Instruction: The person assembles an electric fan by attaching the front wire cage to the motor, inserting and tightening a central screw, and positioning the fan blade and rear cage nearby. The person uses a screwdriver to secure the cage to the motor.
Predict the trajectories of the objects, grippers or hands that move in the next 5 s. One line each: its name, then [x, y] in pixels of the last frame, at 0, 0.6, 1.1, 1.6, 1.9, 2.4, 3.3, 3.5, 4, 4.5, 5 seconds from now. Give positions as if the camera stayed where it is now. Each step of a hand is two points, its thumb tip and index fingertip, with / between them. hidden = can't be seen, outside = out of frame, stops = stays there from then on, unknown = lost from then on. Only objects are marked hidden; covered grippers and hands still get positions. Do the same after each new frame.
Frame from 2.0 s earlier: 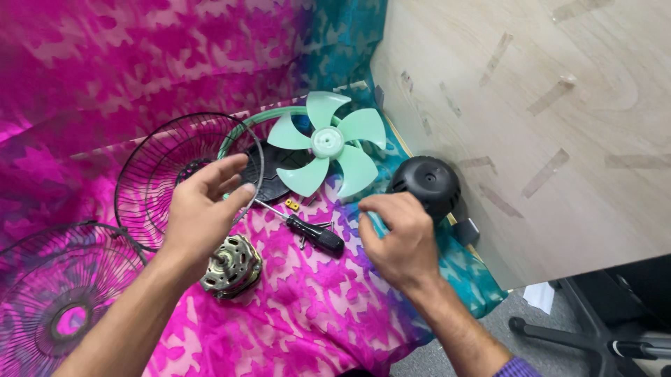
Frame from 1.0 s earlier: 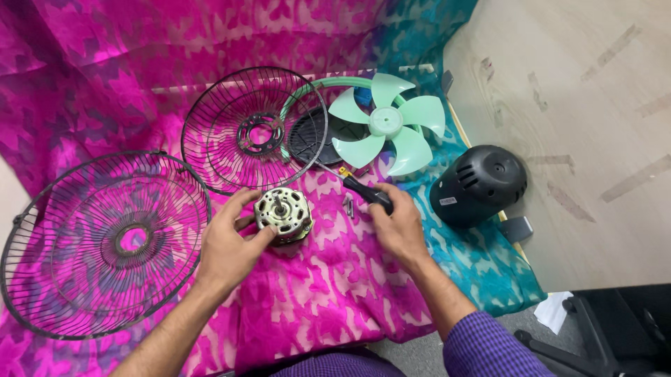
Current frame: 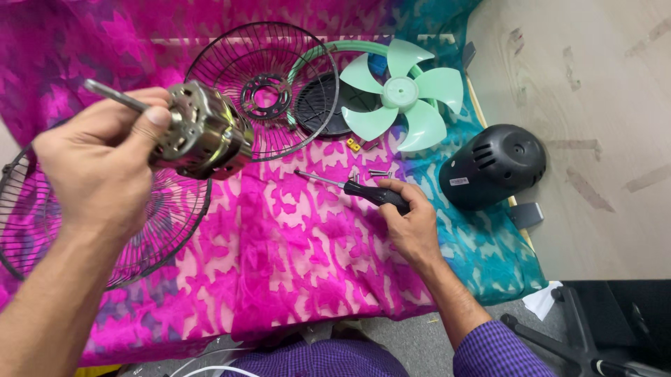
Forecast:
mint green fan blade: [399, 93] [399, 93] [399, 93] [399, 93] [399, 93] [399, 93] [416, 62] [427, 62] [425, 67] stops
metal fan motor: [201, 131] [240, 170] [275, 199] [276, 195] stops
black-handled screwdriver: [359, 190] [359, 197] [362, 196] [357, 193] [345, 197] stops
black oval base plate: [330, 105] [330, 105] [330, 105] [330, 105] [330, 105] [330, 105] [330, 105] [330, 105] [337, 99] [347, 72] [341, 72]
left hand: [163, 111]/[163, 100] [212, 147]/[211, 134] [266, 197]/[269, 179] [286, 229]/[261, 157] [287, 229]/[263, 158] [281, 233]/[243, 167] [277, 233]/[245, 176] stops
right hand: [385, 207]/[382, 183] [386, 218]/[383, 195] [388, 220]/[386, 196] [376, 219]/[379, 196] [360, 206]/[365, 189] [365, 184]/[361, 171] [418, 98]/[414, 100] [441, 80]/[427, 79] [346, 141]/[337, 132] [366, 101]/[351, 94] [362, 151]/[355, 132]

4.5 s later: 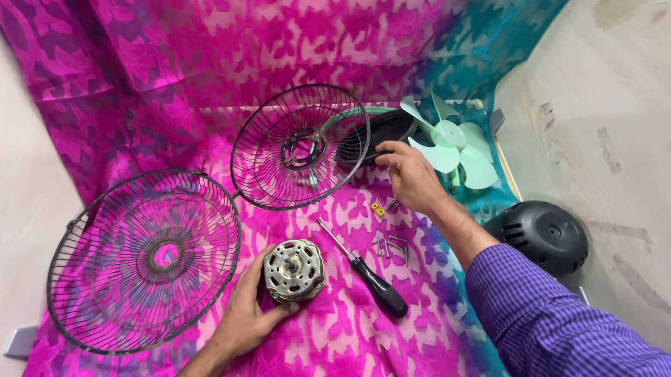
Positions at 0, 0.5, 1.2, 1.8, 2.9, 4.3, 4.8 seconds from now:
metal fan motor: [294, 271] [294, 269] [300, 269] [300, 268] [300, 268] [312, 286] [305, 278]
black-handled screwdriver: [366, 272] [366, 272] [366, 272] [366, 272] [366, 272] [357, 257] [341, 254]
left hand: [298, 308]/[270, 246] [299, 306]/[269, 245] [305, 309]/[276, 246] [304, 307]/[276, 242] [280, 303]/[277, 244] [317, 295]/[323, 266] [292, 266]/[283, 252]
right hand: [393, 171]/[378, 163] [388, 222]/[380, 202] [411, 267]/[403, 244] [414, 275]/[408, 246] [411, 273]/[400, 257] [375, 294]/[389, 267] [393, 285]/[395, 268]

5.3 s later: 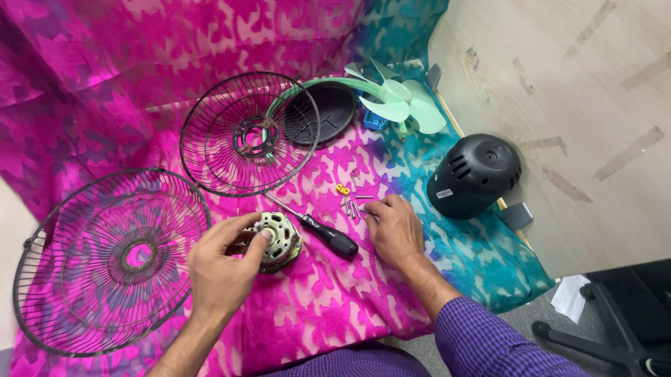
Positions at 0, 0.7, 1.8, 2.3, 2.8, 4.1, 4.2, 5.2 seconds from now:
black wire cage with open mounting hub: [255, 136] [255, 136] [255, 136] [255, 136] [257, 136] [251, 223] [251, 226] [257, 234]
silver screw: [364, 210] [345, 205] [302, 242] hidden hidden [357, 201] stops
left hand: [261, 234]/[255, 215] [248, 251]/[236, 219] [269, 274]/[250, 225] [239, 190]/[231, 184] [239, 190]/[222, 182] [147, 276]/[133, 229] [151, 274]/[138, 227] [197, 270]/[159, 239]
right hand: [368, 217]/[367, 209] [346, 211]/[343, 198] [313, 226]/[317, 220] [303, 221]/[309, 215] [304, 225]/[309, 217] [360, 211]/[365, 196] [369, 202]/[376, 196] [359, 207]/[365, 200]

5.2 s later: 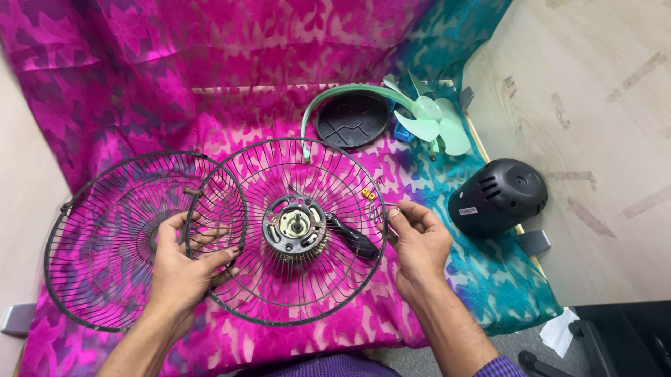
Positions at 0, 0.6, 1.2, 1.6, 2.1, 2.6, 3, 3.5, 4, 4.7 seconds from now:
silver screw: [391, 206] [385, 207] [366, 183] [328, 198] [297, 207] [293, 208] [292, 210] [294, 209] stops
left hand: [230, 251]/[197, 217] [218, 258]/[197, 233] [214, 253]/[200, 238] [211, 248]/[200, 235] stops
right hand: [392, 212]/[398, 205] [394, 210]/[400, 203] [373, 190]/[381, 177] [334, 203]/[336, 194] [303, 202]/[299, 198] [300, 203]/[294, 200] [300, 202]/[294, 203] [298, 204]/[294, 200] [295, 209]/[294, 194] [292, 212]/[293, 193]

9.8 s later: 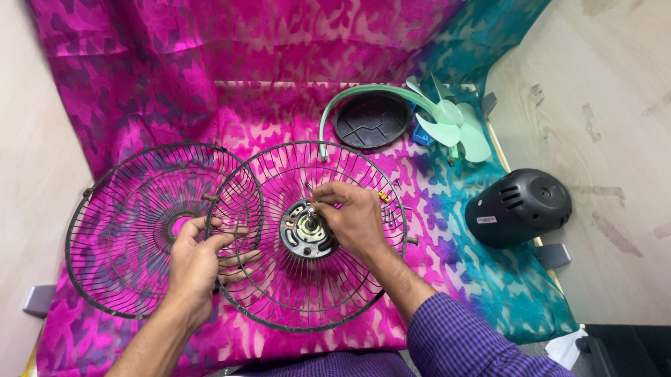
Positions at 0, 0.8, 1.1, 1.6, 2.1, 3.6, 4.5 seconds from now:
silver screw: [312, 203] [312, 201] [314, 201] [330, 179] [313, 192] [298, 185] [336, 218]
left hand: [225, 236]/[219, 222] [226, 226]/[220, 214] [225, 228]/[219, 215] [226, 229]/[219, 216] [229, 212]/[227, 202] [226, 222]/[223, 213] [232, 229]/[222, 212]
right hand: [316, 203]/[315, 193] [321, 205]/[313, 193] [319, 208]/[315, 188] [330, 185]/[332, 173] [318, 198]/[315, 187] [305, 182]/[305, 175] [341, 218]/[341, 212]

